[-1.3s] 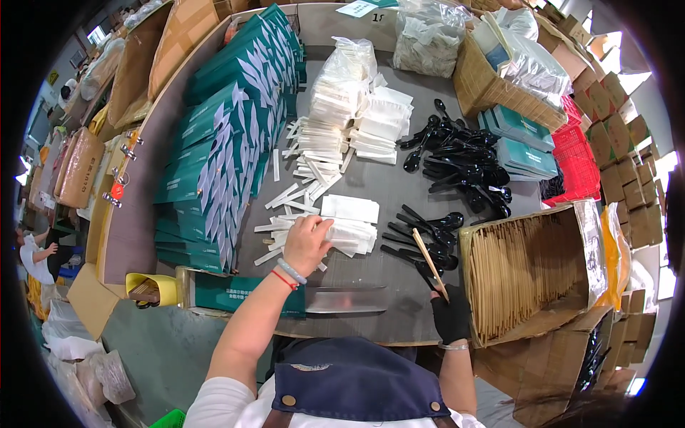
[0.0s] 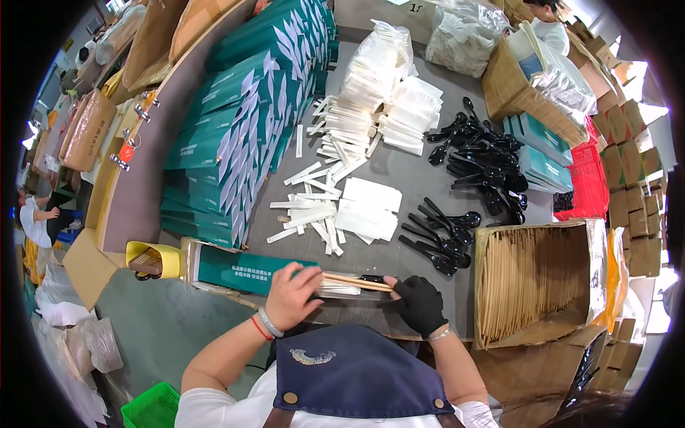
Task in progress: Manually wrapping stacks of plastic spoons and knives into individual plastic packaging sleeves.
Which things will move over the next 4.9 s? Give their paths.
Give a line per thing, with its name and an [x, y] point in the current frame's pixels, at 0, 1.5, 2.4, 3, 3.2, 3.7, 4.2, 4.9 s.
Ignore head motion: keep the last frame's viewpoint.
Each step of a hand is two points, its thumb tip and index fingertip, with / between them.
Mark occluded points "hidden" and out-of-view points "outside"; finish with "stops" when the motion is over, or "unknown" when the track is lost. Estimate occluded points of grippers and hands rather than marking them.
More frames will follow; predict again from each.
metal scoop-shaped guide: [359, 293] [379, 280] [341, 288] [356, 285] stops
left hand: [319, 303]/[323, 277] [295, 257]/[287, 226] [229, 266]/[210, 239] [234, 187]/[217, 166] [244, 153]/[221, 136] [240, 190]/[235, 174] [300, 226]/[300, 219] [346, 231]/[349, 212]
right hand: [392, 295]/[387, 280] [379, 299]/[392, 271] [362, 284]/[371, 262] [383, 278]/[395, 261] [398, 274]/[410, 261] [511, 291]/[521, 287] [514, 295]/[515, 301] [434, 268]/[437, 264]

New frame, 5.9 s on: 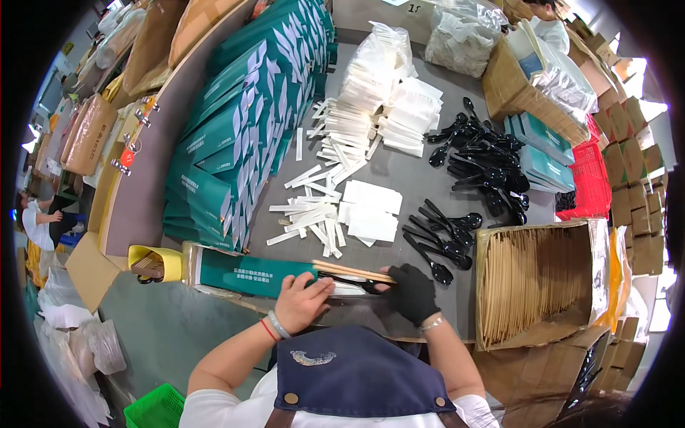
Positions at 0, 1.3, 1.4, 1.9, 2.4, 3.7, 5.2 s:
metal scoop-shaped guide: [355, 293] [384, 255] [382, 256] [380, 274] [350, 290] [370, 294] [404, 284]
teal packaging sleeve: [255, 275] [207, 198] [226, 92] [221, 86] hidden hidden hidden
teal packaging sleeve: hidden [257, 277] [257, 277] [257, 277] [257, 277] [257, 277] [284, 277]
left hand: [325, 308]/[333, 289] [283, 223]/[299, 210] [240, 142]/[258, 119] [321, 284]/[297, 245] [325, 283]/[292, 241] [350, 288]/[351, 279] [340, 299]/[354, 272]
right hand: [380, 288]/[383, 277] [387, 288]/[404, 259] [388, 284]/[408, 257] [387, 297]/[402, 268] [353, 308]/[363, 280] [450, 269]/[456, 264] [349, 304]/[354, 283]

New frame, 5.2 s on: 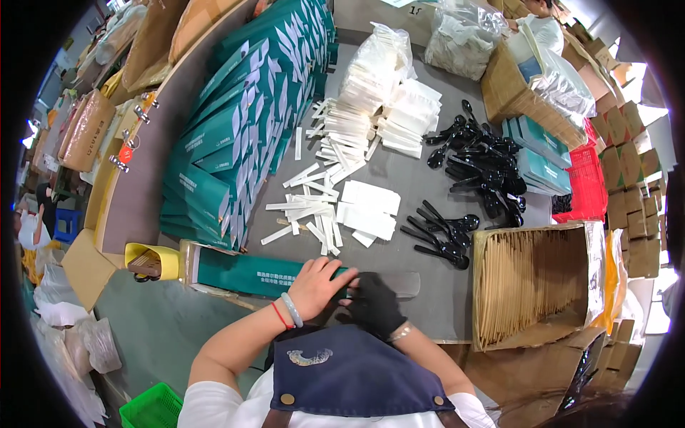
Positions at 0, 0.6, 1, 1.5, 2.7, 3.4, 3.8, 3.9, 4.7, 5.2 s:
metal scoop-shaped guide: [400, 285] [381, 279] [368, 293] [330, 286] [368, 292] [368, 292] [368, 292] [368, 292] [409, 284] [377, 265]
teal packaging sleeve: [280, 278] [208, 143] hidden hidden hidden hidden hidden hidden hidden hidden
teal packaging sleeve: hidden [255, 275] [255, 275] [255, 275] [255, 275] [255, 275] [255, 275] [254, 275] [280, 277] [203, 116]
pair of wooden chopsticks: hidden hidden hidden hidden [468, 233] [387, 249] [361, 272] [358, 288] hidden hidden
black plastic spoon: [444, 255] [444, 255] [444, 255] [444, 255] [444, 255] [390, 277] [361, 287] [364, 282] hidden hidden
white folded napkin: hidden hidden hidden hidden [362, 224] [360, 288] [342, 290] [342, 290] hidden hidden
left hand: [336, 300]/[350, 272] [279, 248]/[268, 218] [319, 287]/[290, 247] [314, 278]/[292, 241] [345, 236]/[348, 223] [344, 297]/[346, 288] [323, 310]/[332, 289] [316, 307]/[320, 279] [334, 297]/[351, 275] [227, 173]/[233, 155]
right hand: [345, 304]/[350, 284] [383, 299]/[397, 271] [376, 311]/[384, 281] [337, 302]/[343, 272] [474, 267]/[477, 260] [412, 263]/[415, 260] [377, 290]/[377, 275] [382, 300]/[376, 282] [346, 301]/[354, 277] [384, 285]/[402, 256]

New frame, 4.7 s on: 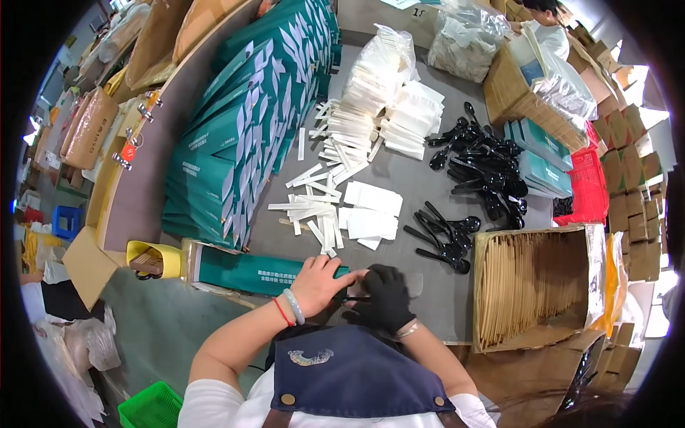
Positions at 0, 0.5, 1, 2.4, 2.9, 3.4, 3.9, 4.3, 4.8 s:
metal scoop-shaped guide: [411, 285] [379, 266] [370, 287] [368, 287] [368, 287] [368, 287] [368, 287] [359, 288] [377, 277]
teal packaging sleeve: [283, 277] [208, 116] [210, 133] hidden hidden hidden hidden hidden hidden
teal packaging sleeve: hidden [255, 275] [255, 275] [255, 275] [255, 275] [255, 275] [282, 280] [282, 283] [199, 167]
pair of wooden chopsticks: hidden hidden hidden [530, 272] [415, 237] [369, 284] [364, 290] hidden hidden
black plastic spoon: hidden hidden [445, 260] [445, 260] [426, 253] [367, 278] [349, 280] hidden hidden
white folded napkin: hidden hidden [371, 225] [377, 241] [362, 287] [342, 284] hidden hidden hidden
left hand: [335, 297]/[353, 275] [231, 173]/[237, 155] [321, 287]/[290, 244] [362, 260]/[359, 249] [336, 309]/[343, 294] [321, 307]/[328, 281] [336, 305]/[344, 270] [331, 296]/[350, 282] [294, 259]/[281, 224]
right hand: [348, 301]/[356, 278] [386, 285]/[404, 257] [375, 305]/[384, 276] [512, 295]/[515, 290] [425, 256]/[428, 250] [391, 295]/[386, 276] [381, 294]/[383, 289] [360, 300]/[368, 273] [383, 296]/[398, 268]

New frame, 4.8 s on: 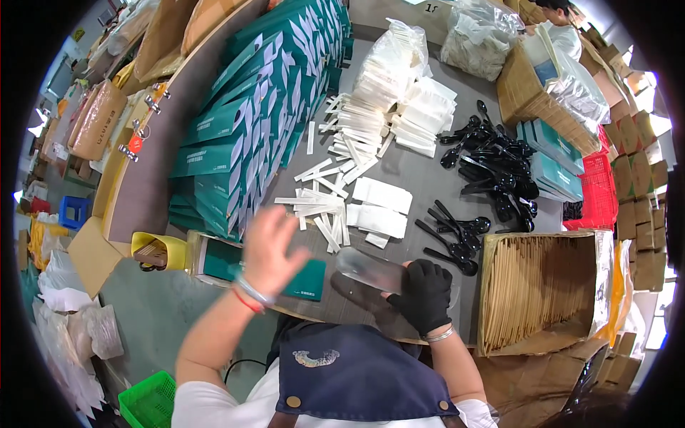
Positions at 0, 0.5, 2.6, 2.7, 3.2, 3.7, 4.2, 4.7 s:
metal scoop-shaped guide: [383, 275] [351, 286] [366, 283] [366, 283] [366, 283] [382, 260] [389, 271] [381, 288]
teal packaging sleeve: [265, 271] [265, 271] [265, 271] [262, 267] [289, 272] [225, 226] [216, 126] [216, 126]
pair of wooden chopsticks: hidden hidden [384, 289] [387, 289] [369, 288] hidden hidden hidden
black plastic spoon: [454, 260] [454, 260] [369, 277] [369, 277] [356, 274] hidden hidden hidden
left hand: [300, 253]/[289, 217] [326, 282]/[303, 241] [327, 304]/[335, 278] [322, 301]/[327, 269] [342, 296]/[351, 264] [306, 243]/[316, 240] [318, 262]/[310, 227] [331, 282]/[303, 241]
right hand: [389, 295]/[406, 267] [356, 305]/[368, 275] [397, 296]/[389, 281] [398, 296]/[388, 281] [375, 291]/[378, 286] [389, 286]/[410, 258] [396, 294]/[414, 266] [388, 309]/[399, 279]

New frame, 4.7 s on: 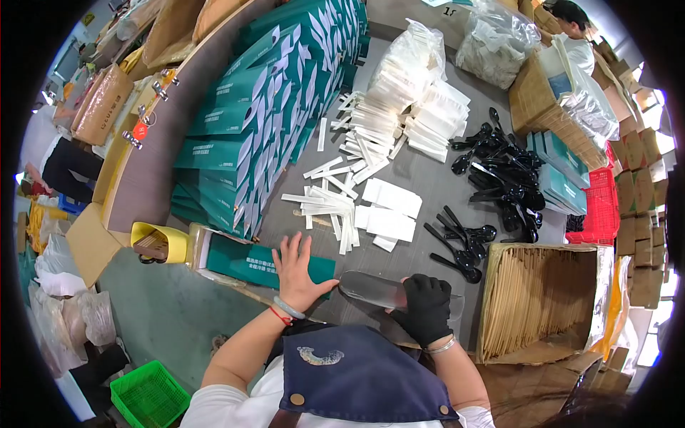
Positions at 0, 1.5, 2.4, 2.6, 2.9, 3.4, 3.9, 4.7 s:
metal scoop-shaped guide: [387, 292] [373, 288] [373, 288] [373, 288] [373, 288] [412, 286] [395, 251] [351, 282]
teal packaging sleeve: [265, 266] [265, 266] [265, 266] [265, 266] [267, 265] [298, 270] [211, 167] [215, 153]
pair of wooden chopsticks: hidden hidden [384, 269] [372, 274] [388, 291] hidden hidden hidden
white folded napkin: [391, 225] [398, 224] [389, 280] [370, 282] [370, 282] hidden hidden hidden
left hand: [334, 283]/[308, 239] [368, 228]/[371, 217] [340, 300]/[348, 282] [338, 305]/[353, 286] [327, 301]/[333, 267] [352, 294]/[365, 265] [270, 188]/[281, 177] [334, 270]/[318, 229]
right hand: [391, 312]/[404, 283] [516, 317]/[520, 316] [418, 277]/[418, 269] [391, 288]/[394, 276] [398, 298]/[391, 281] [365, 296]/[372, 282] [400, 285]/[422, 256] [353, 298]/[364, 266]

